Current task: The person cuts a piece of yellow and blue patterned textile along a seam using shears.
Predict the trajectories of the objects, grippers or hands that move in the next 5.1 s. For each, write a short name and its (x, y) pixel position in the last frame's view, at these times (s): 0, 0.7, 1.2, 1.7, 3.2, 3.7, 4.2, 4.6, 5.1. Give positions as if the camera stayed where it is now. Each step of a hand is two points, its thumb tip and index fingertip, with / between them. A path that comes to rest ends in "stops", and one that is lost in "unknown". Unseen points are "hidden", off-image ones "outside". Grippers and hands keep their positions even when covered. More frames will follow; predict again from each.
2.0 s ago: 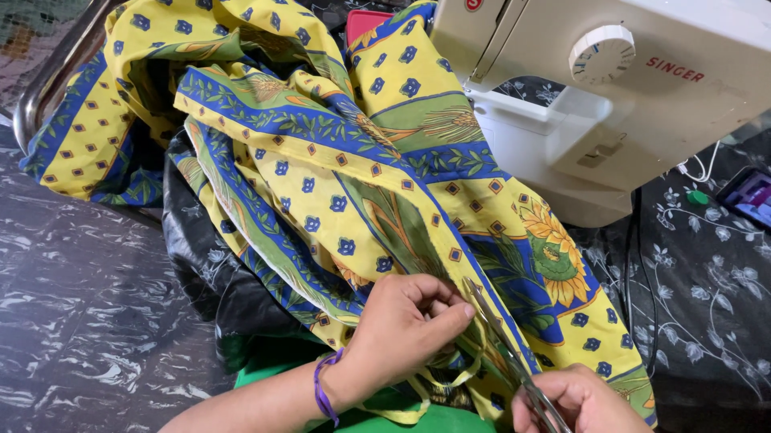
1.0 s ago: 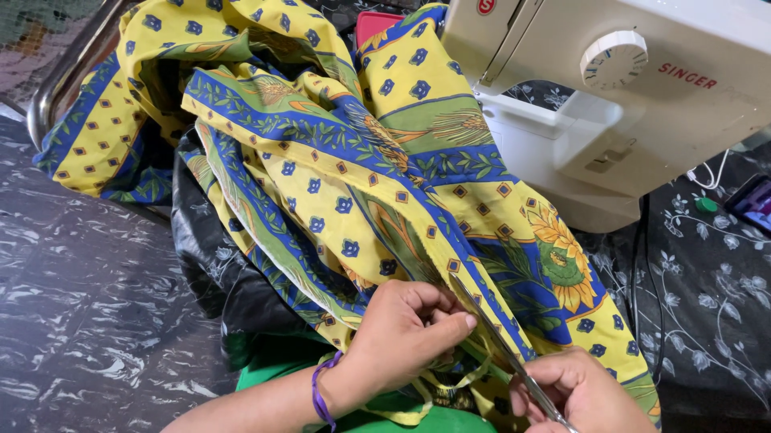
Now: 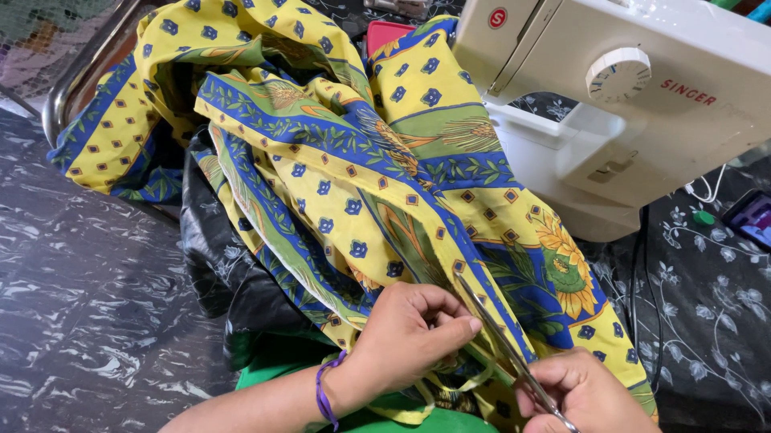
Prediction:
yellow and blue patterned fabric: (365, 179) (361, 179) (364, 178) (364, 177) (345, 183) (346, 183) (347, 184) (343, 184) (332, 185)
metal shears: (511, 354) (495, 327) (497, 325) (499, 321) (482, 290) (486, 291) (485, 289) stops
left hand: (477, 322)/(464, 335) (480, 335)/(470, 350) (482, 337)/(468, 351) (480, 339)/(469, 352) (483, 357)/(479, 367) (479, 361)/(478, 369) (480, 359)/(475, 370) (472, 336)/(459, 341) (398, 262)/(396, 204)
right hand: (525, 426)/(533, 418) (536, 414)/(523, 387) (513, 413)/(532, 381) (507, 409)/(533, 381) (516, 375)/(532, 342) (506, 375)/(535, 338) (500, 372)/(523, 344) (501, 371)/(531, 346) (511, 371)/(533, 340)

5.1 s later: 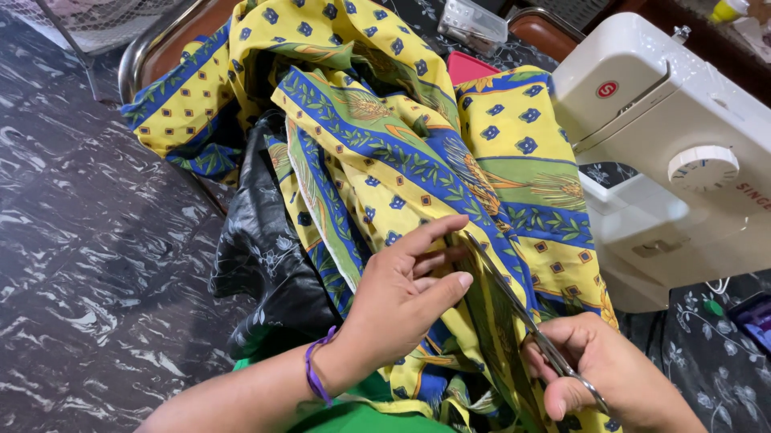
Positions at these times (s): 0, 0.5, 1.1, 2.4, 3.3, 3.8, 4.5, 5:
yellow and blue patterned fabric: (416, 190) (415, 182) (412, 182) (406, 187) (403, 188) (401, 188) stops
metal shears: (525, 318) (515, 318) (504, 319) (500, 318) (493, 309) (489, 308) (477, 296) (480, 296)
left hand: (466, 278)/(471, 223) (450, 260)/(457, 228) (448, 250)/(450, 229) (441, 270)/(444, 224) (420, 266)/(427, 220) (429, 260)/(418, 204) (428, 269)/(414, 202) (429, 273)/(417, 203)
right hand: (554, 406)/(564, 381) (532, 402)/(541, 379) (507, 387)/(538, 384) (506, 389)/(533, 379) (501, 392)/(528, 370) (500, 394)/(522, 369) (484, 382)/(518, 352) (486, 372)/(522, 352)

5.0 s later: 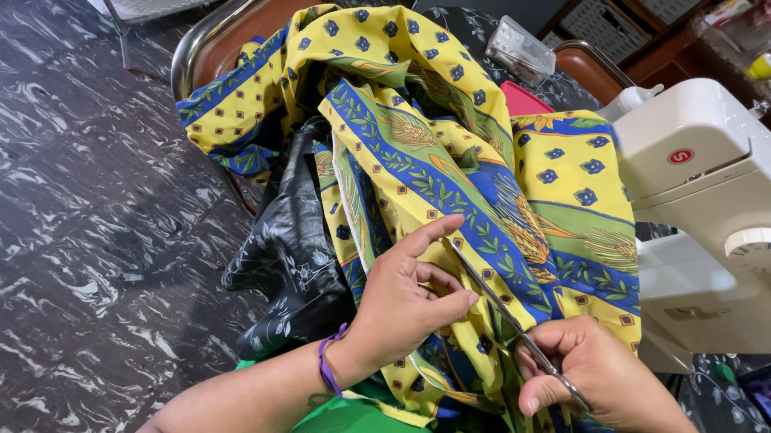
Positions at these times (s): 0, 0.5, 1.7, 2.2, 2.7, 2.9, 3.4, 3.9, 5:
yellow and blue patterned fabric: (451, 202) (453, 203) (452, 212) (460, 219) (466, 223) (465, 225) (469, 238) (489, 251) (487, 256)
metal shears: (513, 324) (516, 328) (502, 313) (514, 336) (609, 345) (580, 320) (639, 328) (683, 309) (565, 301)
left hand: (474, 296)/(467, 221) (463, 269)/(447, 204) (462, 286)/(445, 207) (449, 264)/(432, 201) (445, 248)/(427, 233) (456, 250)/(444, 258) (404, 251)/(398, 250) (463, 191)/(450, 135) (432, 241)/(419, 177)
right hand: (515, 404)/(551, 387) (517, 414)/(547, 389) (504, 388)/(537, 374) (520, 402)/(541, 394) (622, 347)/(599, 367) (581, 356)/(569, 358) (580, 353)/(650, 318) (666, 336)/(687, 326) (500, 377)/(544, 283)

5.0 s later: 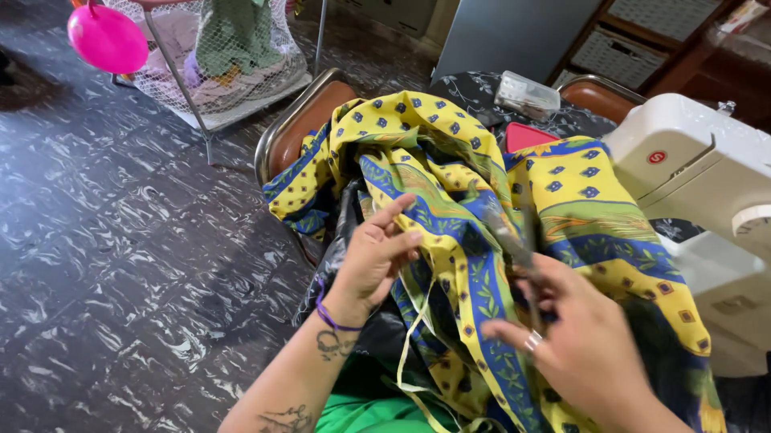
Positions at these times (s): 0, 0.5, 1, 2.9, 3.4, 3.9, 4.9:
yellow and blue patterned fabric: (470, 247) (493, 229) (523, 211) (519, 205) (508, 208) (504, 207) (501, 210)
metal shears: (526, 267) hidden hidden hidden (555, 377) (558, 381) (555, 375)
left hand: (422, 238)/(411, 196) (416, 137)/(389, 118) (472, 136)/(476, 115) (561, 328)/(586, 265) (539, 336)/(580, 261) (531, 334)/(571, 260) (530, 336)/(566, 260)
right hand: (481, 331)/(512, 258) (700, 360)/(756, 366) outside unknown

